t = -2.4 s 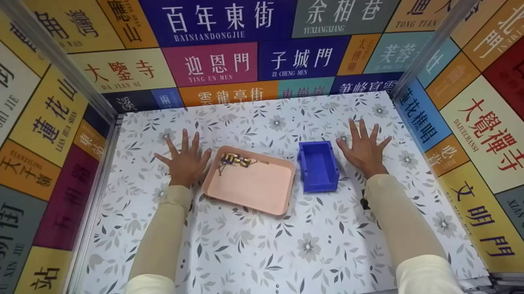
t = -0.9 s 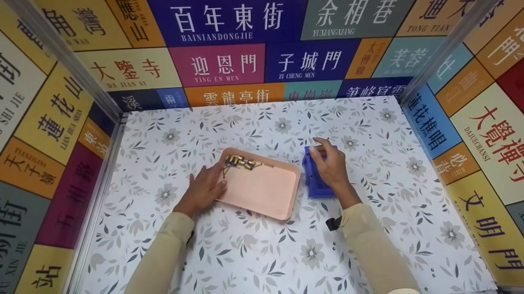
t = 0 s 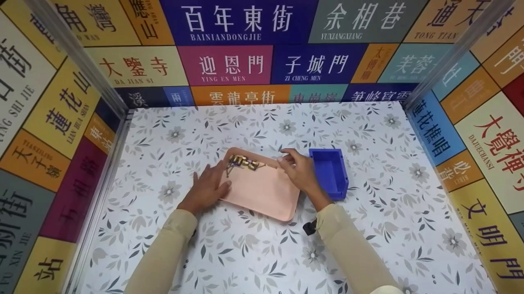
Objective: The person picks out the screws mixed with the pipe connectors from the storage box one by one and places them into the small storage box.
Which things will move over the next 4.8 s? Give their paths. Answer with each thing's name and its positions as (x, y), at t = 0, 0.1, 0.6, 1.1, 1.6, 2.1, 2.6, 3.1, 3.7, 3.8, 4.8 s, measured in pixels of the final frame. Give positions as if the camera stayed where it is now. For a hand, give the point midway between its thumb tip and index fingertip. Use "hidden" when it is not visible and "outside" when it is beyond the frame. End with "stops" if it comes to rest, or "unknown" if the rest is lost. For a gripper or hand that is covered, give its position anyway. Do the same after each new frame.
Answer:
right hand: (283, 151) (281, 152) (272, 154) (261, 154) (251, 159) (244, 158) (239, 161) (233, 165) (234, 166) stops

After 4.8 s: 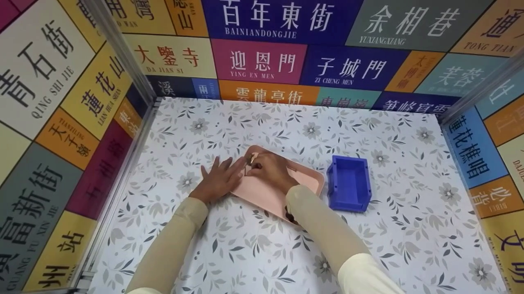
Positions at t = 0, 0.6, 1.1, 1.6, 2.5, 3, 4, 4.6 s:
small dark screw: hidden (249, 167) (251, 167) (267, 152) (294, 152) (315, 150) (346, 158) (349, 161)
right hand: (255, 167) (256, 169) (257, 166) (266, 153) (300, 148) (321, 148) (353, 155) (358, 158)

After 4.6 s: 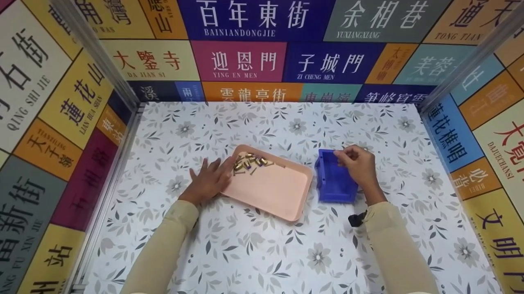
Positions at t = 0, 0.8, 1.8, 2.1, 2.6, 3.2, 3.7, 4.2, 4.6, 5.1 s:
right hand: (343, 150) (343, 150) (337, 148) (327, 147) (304, 149) (285, 149) (281, 150) (281, 152) stops

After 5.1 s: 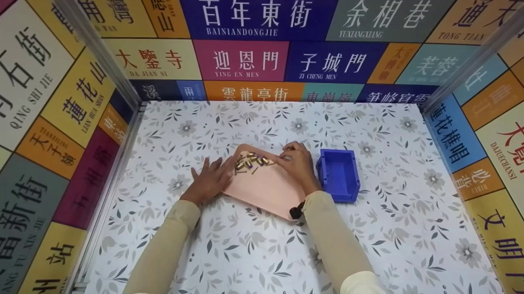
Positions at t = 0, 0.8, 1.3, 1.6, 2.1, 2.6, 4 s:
right hand: (281, 155) (279, 162) (282, 164) (283, 164) (283, 165) (285, 166) (292, 147)

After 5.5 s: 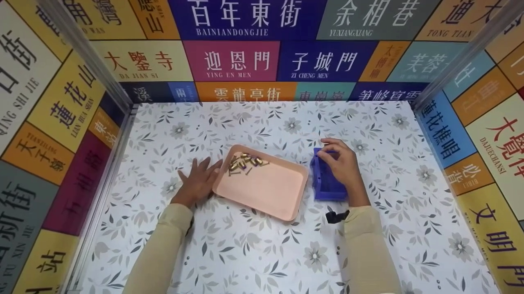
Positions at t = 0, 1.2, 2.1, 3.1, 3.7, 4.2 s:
right hand: (324, 149) (332, 153) (336, 154) (323, 155) (305, 153) (290, 152)

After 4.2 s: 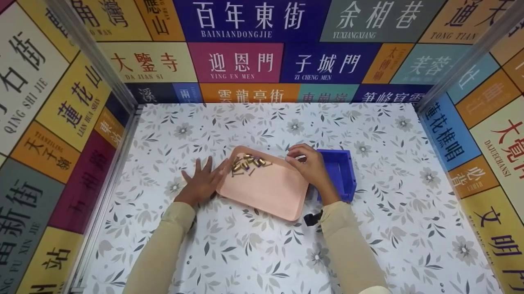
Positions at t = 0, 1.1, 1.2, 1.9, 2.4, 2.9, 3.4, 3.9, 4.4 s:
right hand: (293, 153) (273, 152) (271, 152) (260, 156) (255, 161) (254, 165) (254, 169) stops

